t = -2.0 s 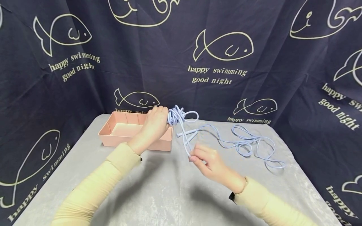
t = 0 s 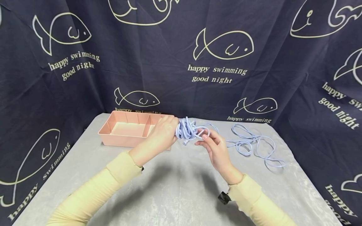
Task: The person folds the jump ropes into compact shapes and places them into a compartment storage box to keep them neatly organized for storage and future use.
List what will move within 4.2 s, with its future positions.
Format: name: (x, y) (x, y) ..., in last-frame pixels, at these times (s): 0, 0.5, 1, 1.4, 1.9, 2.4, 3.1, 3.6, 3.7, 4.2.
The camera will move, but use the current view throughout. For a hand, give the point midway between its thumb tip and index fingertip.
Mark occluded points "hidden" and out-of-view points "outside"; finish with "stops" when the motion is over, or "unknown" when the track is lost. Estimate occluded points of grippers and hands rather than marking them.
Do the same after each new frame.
light blue jump rope: (186, 129) (184, 131) (185, 132) (185, 134) (180, 134) (178, 136) (181, 143) (183, 143) (184, 142) (182, 134)
left hand: (179, 130) (179, 131) (179, 132) (179, 133) (171, 133) (171, 135) (174, 140) (179, 139) (180, 141) (177, 136)
right hand: (205, 134) (209, 132) (205, 137) (205, 136) (212, 134) (224, 129) stops

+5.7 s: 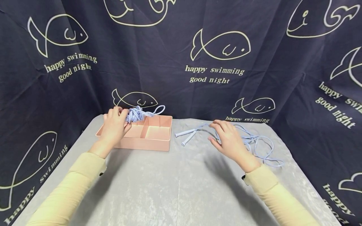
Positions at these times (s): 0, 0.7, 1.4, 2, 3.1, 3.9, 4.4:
light blue jump rope: (135, 115) (125, 120) (128, 125) (129, 126) (130, 129) (124, 132) (124, 132)
light blue jump rope: (248, 141) (248, 141) (248, 141) (248, 141) (245, 143) (252, 146) (262, 148)
left hand: (131, 118) (121, 123) (124, 126) (125, 123) (125, 124) (139, 120) (157, 122)
right hand: (213, 132) (211, 136) (201, 134) (194, 133) (192, 137) (197, 136) (198, 131)

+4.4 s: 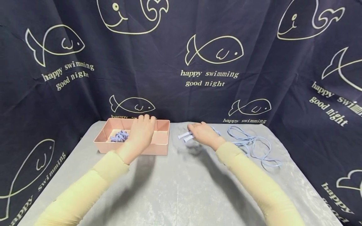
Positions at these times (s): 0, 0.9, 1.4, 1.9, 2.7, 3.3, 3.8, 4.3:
light blue jump rope: (239, 142) (237, 144) (237, 145) (236, 145) (235, 145) (235, 145) (233, 144) (214, 147)
left hand: (153, 126) (180, 137) (176, 141) (172, 139) (181, 135) (183, 136) (173, 130) (166, 122)
right hand: (195, 134) (193, 135) (192, 140) (191, 147) (188, 147) (186, 147) (194, 146) (211, 145)

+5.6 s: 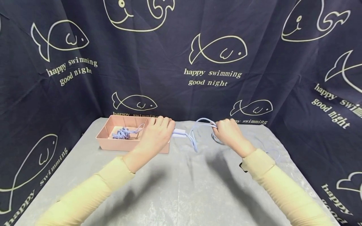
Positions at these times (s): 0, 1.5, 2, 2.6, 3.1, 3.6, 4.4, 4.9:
light blue jump rope: (206, 132) (195, 140) (198, 140) (192, 142) (188, 139) (189, 135) (196, 143) (201, 154)
left hand: (173, 124) (178, 125) (181, 123) (177, 128) (175, 125) (173, 120) (186, 132) (193, 149)
right hand: (221, 129) (208, 136) (214, 126) (207, 137) (199, 144) (202, 148) (191, 146) (203, 116)

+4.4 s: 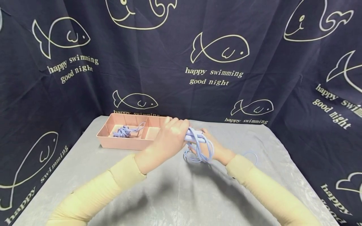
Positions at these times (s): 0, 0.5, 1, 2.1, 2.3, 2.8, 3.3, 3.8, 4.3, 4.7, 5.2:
light blue jump rope: (197, 142) (203, 153) (202, 159) (189, 132) (187, 125) (182, 116) (196, 126) (203, 150) (206, 165) (201, 166) (194, 146)
left hand: (188, 131) (195, 149) (192, 157) (179, 125) (175, 119) (170, 110) (184, 122) (195, 139) (200, 155) (196, 158) (185, 138)
right hand: (192, 146) (204, 116) (211, 95) (203, 116) (201, 130) (197, 145) (200, 140) (206, 120) (211, 102) (218, 93) (216, 101)

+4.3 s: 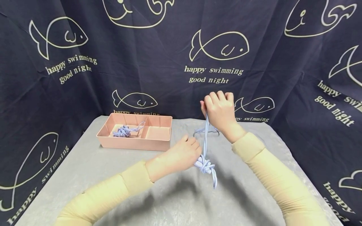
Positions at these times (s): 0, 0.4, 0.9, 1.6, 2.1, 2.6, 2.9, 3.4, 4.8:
light blue jump rope: (205, 164) (201, 165) (193, 145) (186, 120) (182, 117) (185, 116) (194, 122) (201, 141) (192, 148)
left hand: (200, 155) (196, 157) (185, 138) (173, 115) (171, 110) (175, 112) (184, 120) (195, 130) (185, 140)
right hand: (210, 100) (217, 92) (214, 100) (206, 122) (198, 139) (192, 149) (195, 148) (203, 127) (208, 105)

